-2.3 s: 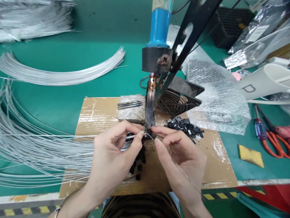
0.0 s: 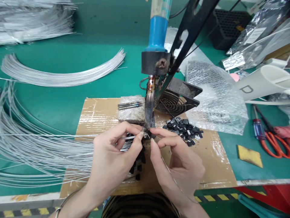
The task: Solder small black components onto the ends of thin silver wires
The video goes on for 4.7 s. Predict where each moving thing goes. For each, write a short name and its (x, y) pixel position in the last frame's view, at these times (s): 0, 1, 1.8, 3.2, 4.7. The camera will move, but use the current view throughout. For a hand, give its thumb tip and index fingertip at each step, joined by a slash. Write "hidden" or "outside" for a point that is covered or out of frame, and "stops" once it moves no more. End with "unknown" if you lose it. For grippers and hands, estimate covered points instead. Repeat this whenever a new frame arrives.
length of solder wire: (167, 167) (167, 167) (166, 167) (166, 168) (209, 148)
left hand: (142, 136)/(144, 139) (141, 134)/(142, 139) (140, 135)/(142, 140) (140, 137)/(143, 141) (104, 75)/(102, 73)
right hand: (152, 147)/(154, 150) (152, 147)/(154, 149) (152, 146)/(153, 149) (152, 147)/(152, 150) (226, 142)/(200, 140)

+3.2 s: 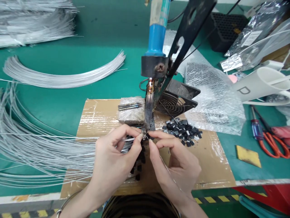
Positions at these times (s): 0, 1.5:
length of solder wire: (165, 168) (208, 148)
left hand: (140, 137)/(143, 141) (104, 77)/(102, 75)
right hand: (151, 147)/(152, 150) (224, 142)/(198, 140)

